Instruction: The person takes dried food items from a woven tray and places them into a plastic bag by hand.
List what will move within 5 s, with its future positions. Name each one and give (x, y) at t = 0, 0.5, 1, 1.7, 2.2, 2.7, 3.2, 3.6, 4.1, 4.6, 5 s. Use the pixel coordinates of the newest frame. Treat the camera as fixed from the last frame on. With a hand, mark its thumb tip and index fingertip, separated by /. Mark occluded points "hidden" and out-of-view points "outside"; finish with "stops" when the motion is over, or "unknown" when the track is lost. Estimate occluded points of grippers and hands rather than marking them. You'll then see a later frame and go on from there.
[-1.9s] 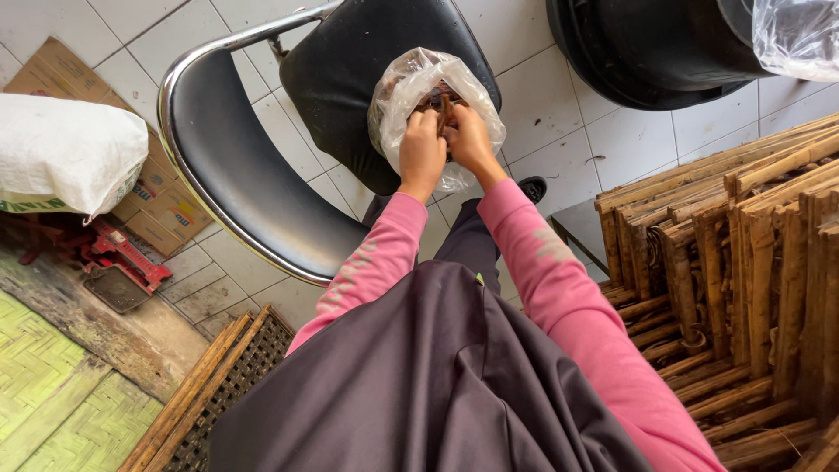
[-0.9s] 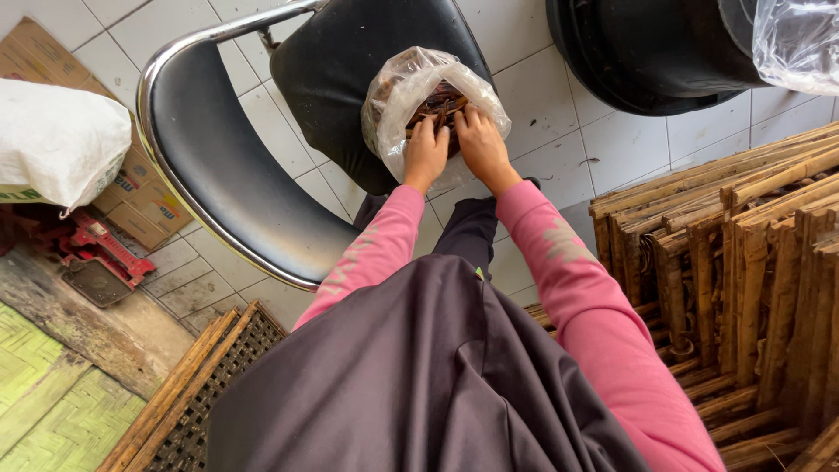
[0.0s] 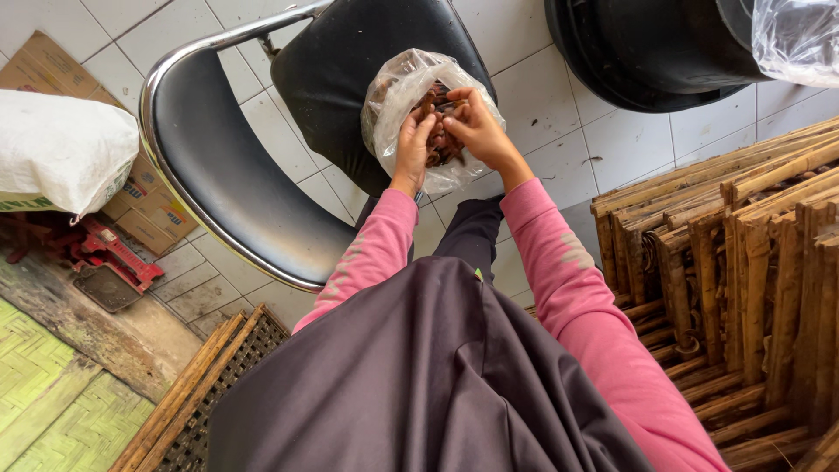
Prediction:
left hand: (434, 120)/(434, 109) (434, 130)/(423, 119) (430, 125)/(422, 105) (431, 126)/(421, 115) (431, 116)/(430, 106) (440, 119)/(436, 101) (461, 136)/(441, 89) (432, 158)/(407, 112) (413, 128)/(411, 123) (412, 78)/(411, 82) (432, 115)/(425, 118)
right hand: (447, 122)/(448, 101) (454, 130)/(448, 121) (451, 126)/(447, 107) (446, 126)/(448, 117) (460, 117)/(457, 97) (463, 116)/(457, 102) (486, 129)/(492, 122) (417, 117)/(431, 81) (441, 97)/(449, 83) (431, 116)/(439, 89) (442, 121)/(450, 123)

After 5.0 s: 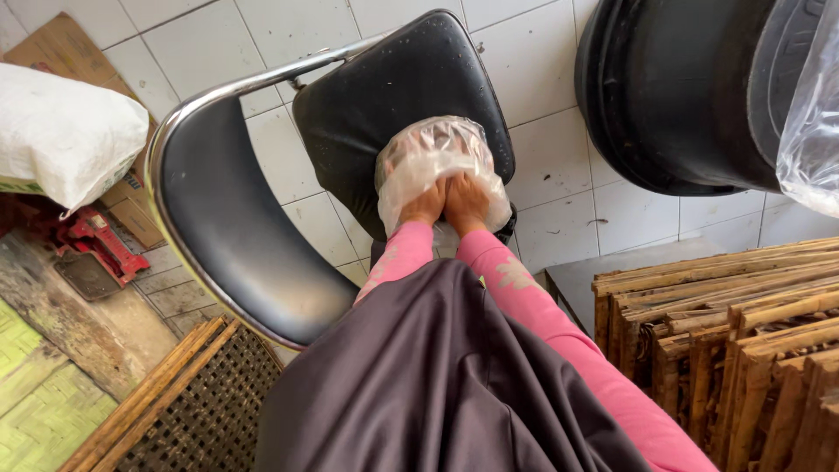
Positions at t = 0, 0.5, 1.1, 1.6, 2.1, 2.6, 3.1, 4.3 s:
clear plastic bag of dried bananas: (442, 173) (431, 195) (426, 221) (443, 245) (445, 254) (454, 238) (451, 230) (448, 231)
left hand: (440, 176)/(431, 176) (439, 165)/(430, 166) (439, 195)/(436, 195) (401, 243)/(369, 214) (420, 268)/(384, 249) (416, 276)/(392, 250) (405, 264)/(363, 241) (485, 237)/(455, 179)
right hand: (447, 180)/(454, 183) (437, 209)/(440, 209) (431, 212)/(438, 195) (416, 222)/(425, 195) (407, 226)/(418, 191) (396, 227)/(398, 188) (400, 223)/(405, 198) (496, 245)/(502, 239)

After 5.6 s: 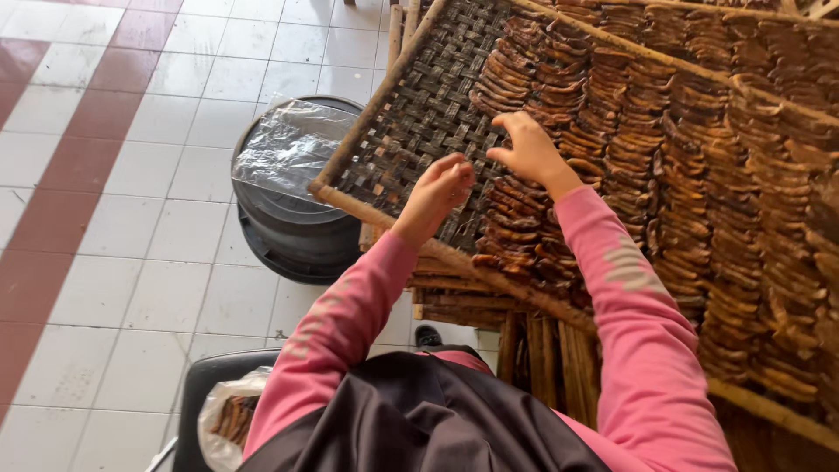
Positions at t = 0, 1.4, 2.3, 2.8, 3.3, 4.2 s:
handful of dried banana slices: hidden (454, 127) (447, 127) (437, 128) (437, 134) (438, 139)
left hand: (455, 169)/(461, 156) (444, 115)/(445, 108) (452, 127)/(449, 114) (437, 119)/(442, 113) (441, 127)/(437, 115) (429, 125)/(439, 119)
right hand: (490, 152)/(496, 122) (459, 111)/(452, 113) (475, 94)/(481, 77) (451, 120)/(441, 115) (503, 72)/(499, 67) (471, 65)/(485, 62)

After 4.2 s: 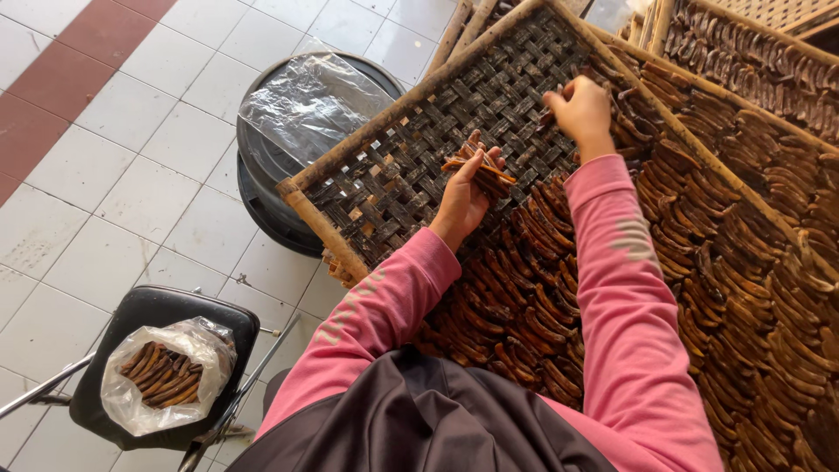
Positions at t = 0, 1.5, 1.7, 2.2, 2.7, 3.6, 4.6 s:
handful of dried banana slices: (481, 170) (74, 401) (122, 431) (197, 408) (189, 408) (186, 412) (185, 414)
single dried banana slice: (547, 119) (90, 355) (149, 351) (226, 359) hidden hidden hidden
left hand: (477, 152)/(491, 148) (82, 378)/(67, 377) (130, 408)/(112, 421) (208, 394)/(191, 405) (199, 403)/(183, 407) (200, 413)/(182, 412) (196, 413)/(180, 412)
right hand: (549, 95)/(566, 96) (102, 337)/(102, 329) (163, 353)/(159, 345) (229, 361)/(227, 355) (251, 377)/(253, 374) (259, 391)/(255, 388) (252, 372)/(250, 363)

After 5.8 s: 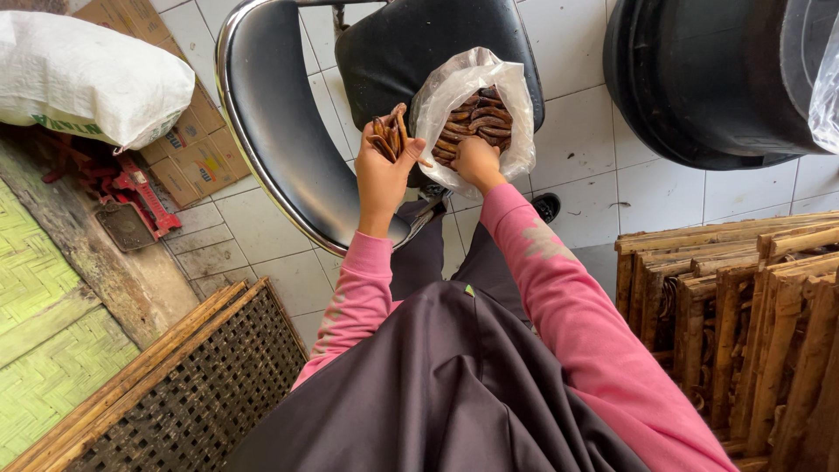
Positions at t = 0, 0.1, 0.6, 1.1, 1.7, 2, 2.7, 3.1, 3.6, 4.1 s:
handful of dried banana slices: (392, 136) (398, 138) (449, 145) (416, 122) (469, 125) (473, 123) (448, 118) (468, 130) (465, 120) (441, 127)
left hand: (421, 141)/(398, 122) (425, 143)/(412, 119) (468, 154)/(460, 133) (442, 120)/(426, 105) (478, 141)/(480, 111) (485, 146)/(481, 108) (476, 126)/(456, 109) (489, 140)/(476, 117) (473, 135)/(462, 121) (446, 129)/(445, 131)
right hand: (453, 167)/(460, 162) (461, 161)/(462, 157) (468, 164)/(461, 144) (462, 159)/(453, 146) (495, 129)/(486, 120) (490, 119)/(489, 106) (527, 131)/(517, 136) (506, 142)/(509, 128) (510, 136)/(513, 127) (460, 147)/(469, 140)

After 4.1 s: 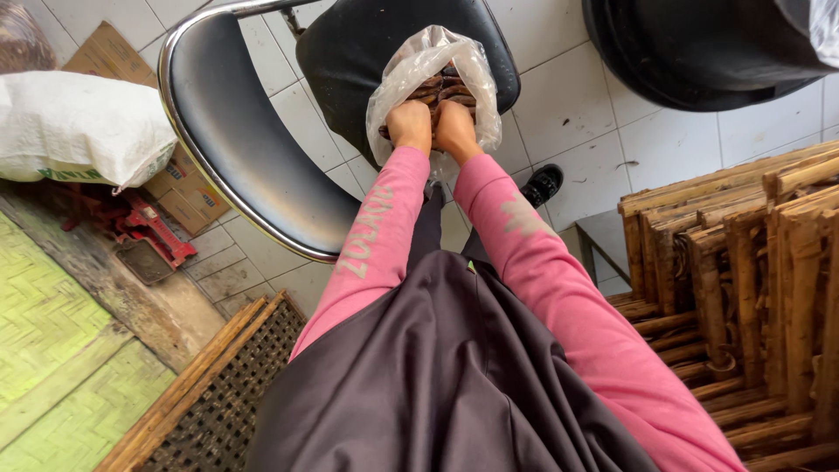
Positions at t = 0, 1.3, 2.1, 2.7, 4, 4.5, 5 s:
clear plastic bag of dried bananas: (435, 100) (435, 100) (435, 100) (435, 100) (435, 100) (422, 106) (419, 107)
handful of dried banana slices: (409, 115) (412, 106) (385, 107) (389, 112) (414, 109) (397, 122) hidden
left hand: (414, 116)/(415, 119) (434, 112)/(416, 93) (399, 117)/(376, 96) (408, 122)/(387, 98) (439, 110)/(429, 94) (393, 119)/(390, 107) (392, 122)/(388, 116)
right hand: (431, 132)/(439, 123) (444, 85)/(445, 71) (419, 128)/(408, 117) (411, 105)/(406, 104) (435, 105)/(431, 97) (427, 127)/(426, 119) (426, 133)/(422, 126)

